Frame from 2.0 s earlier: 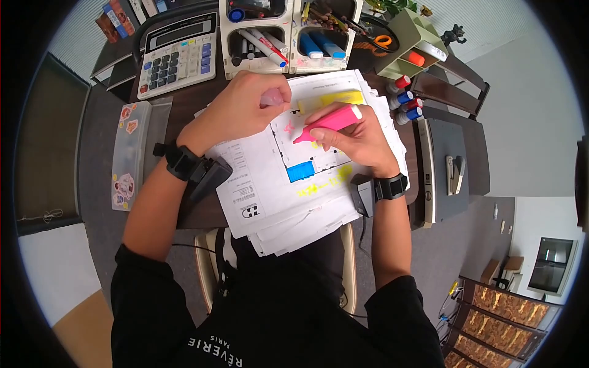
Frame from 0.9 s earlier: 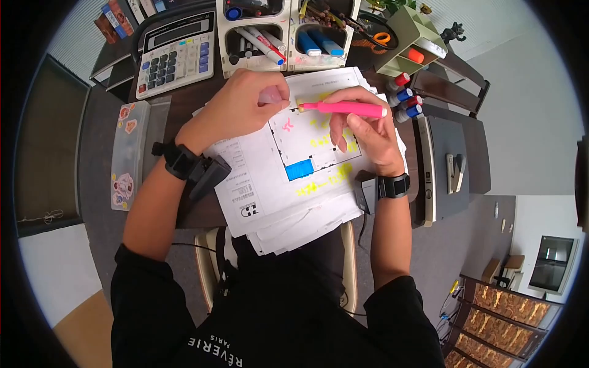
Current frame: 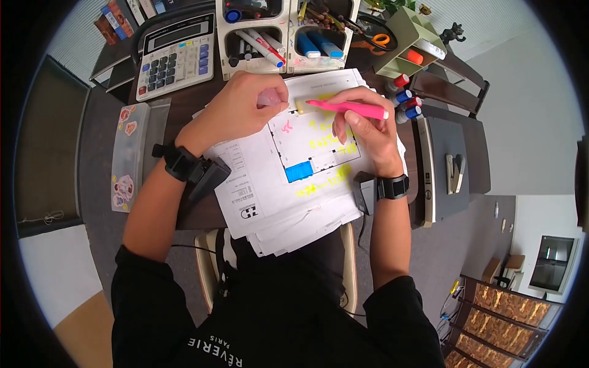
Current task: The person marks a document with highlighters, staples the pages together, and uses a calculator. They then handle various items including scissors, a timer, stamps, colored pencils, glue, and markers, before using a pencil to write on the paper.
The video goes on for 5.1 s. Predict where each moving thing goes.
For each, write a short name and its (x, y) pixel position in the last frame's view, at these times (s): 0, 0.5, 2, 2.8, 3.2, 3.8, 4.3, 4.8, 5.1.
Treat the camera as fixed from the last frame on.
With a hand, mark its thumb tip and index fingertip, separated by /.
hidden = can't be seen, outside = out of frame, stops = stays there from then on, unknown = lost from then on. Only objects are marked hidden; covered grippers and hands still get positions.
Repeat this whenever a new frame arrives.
pink highlighter: (348, 109) (353, 105) (389, 98) (393, 96) (392, 96) (394, 99) (387, 97) (359, 104) (341, 110)
right hand: (345, 115)/(331, 104) (350, 111)/(335, 99) (400, 90)/(378, 86) (403, 90)/(379, 85) (401, 89)/(379, 85) (406, 94)/(381, 87) (396, 93)/(373, 88) (342, 105)/(340, 99) (324, 117)/(321, 108)

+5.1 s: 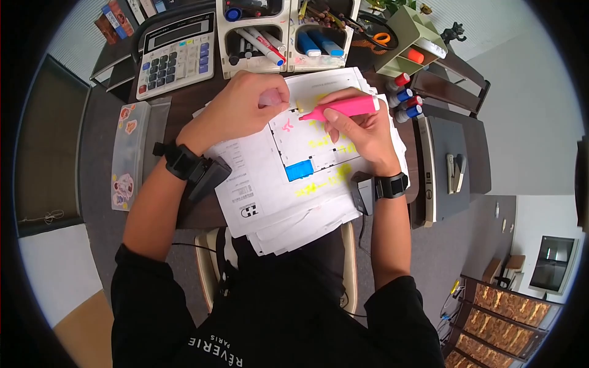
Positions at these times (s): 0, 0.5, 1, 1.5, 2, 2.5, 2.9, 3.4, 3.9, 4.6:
pink highlighter: (341, 109) (329, 118) (327, 120) (324, 122) (332, 113) (338, 109) (338, 113) (330, 117) (327, 122) (323, 124)
right hand: (324, 115)/(322, 107) (314, 129)/(309, 121) (311, 133)/(306, 121) (311, 135)/(304, 126) (316, 124)/(311, 115) (329, 110)/(319, 105) (324, 121)/(315, 111) (314, 128)/(311, 119) (309, 132)/(304, 124) (309, 134)/(303, 127)

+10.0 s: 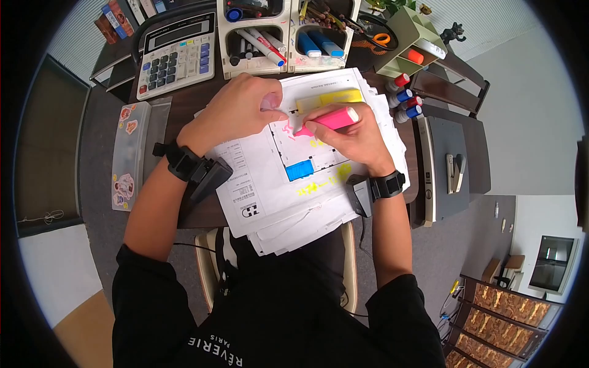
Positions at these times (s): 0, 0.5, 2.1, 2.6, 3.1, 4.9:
right hand: (314, 129)/(308, 124) (314, 130)/(308, 125) (316, 121)/(314, 116) (315, 118)/(313, 115) (318, 117)/(321, 119) unknown

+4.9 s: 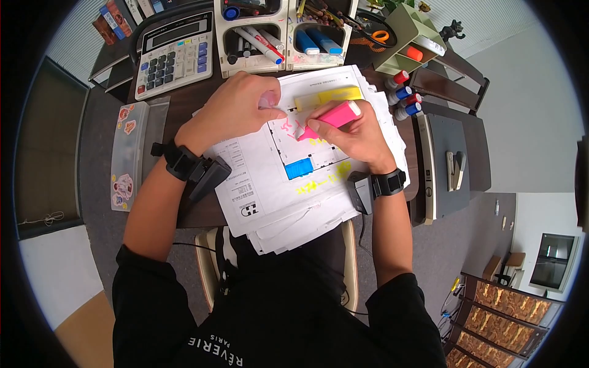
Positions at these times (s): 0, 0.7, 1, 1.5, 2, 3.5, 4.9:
pink highlighter: hidden (331, 119) (331, 119) (335, 118) (333, 116) (372, 96) (318, 102)
translucent highlighter cap: (269, 99) (268, 99) (268, 100) (269, 101) (268, 101) (290, 98) (275, 96)
left hand: (281, 117)/(269, 103) (281, 117)/(269, 103) (281, 117)/(269, 103) (282, 119)/(272, 105) (287, 116)/(276, 104) (300, 111)/(302, 94) (304, 109)/(302, 100)

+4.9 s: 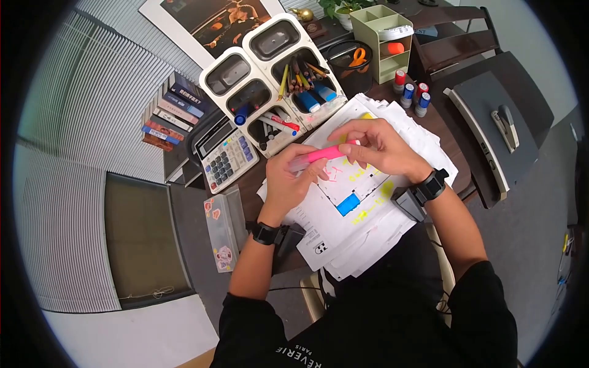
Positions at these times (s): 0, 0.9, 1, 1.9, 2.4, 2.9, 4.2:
pink highlighter: (329, 152) (324, 152) (325, 150) (361, 117) (390, 104) (388, 99) (344, 164)
translucent highlighter cap: (298, 163) (292, 163) (295, 162) (333, 143) (387, 142) (380, 133) hidden
yellow highlighter: (361, 120) (361, 120) (361, 120) (361, 120) (361, 120) (329, 141) (314, 175)
left hand: (323, 161)/(320, 155) (323, 159)/(315, 151) (324, 157)/(318, 147) (322, 160)/(317, 140) (330, 172)/(337, 158) (310, 151)/(304, 132) (337, 179)/(326, 150)
right hand: (344, 150)/(332, 143) (341, 154)/(332, 150) (343, 148)/(335, 145) (359, 123)/(353, 125) (389, 91)/(377, 105) (387, 90)/(374, 97) (339, 175)/(325, 161)

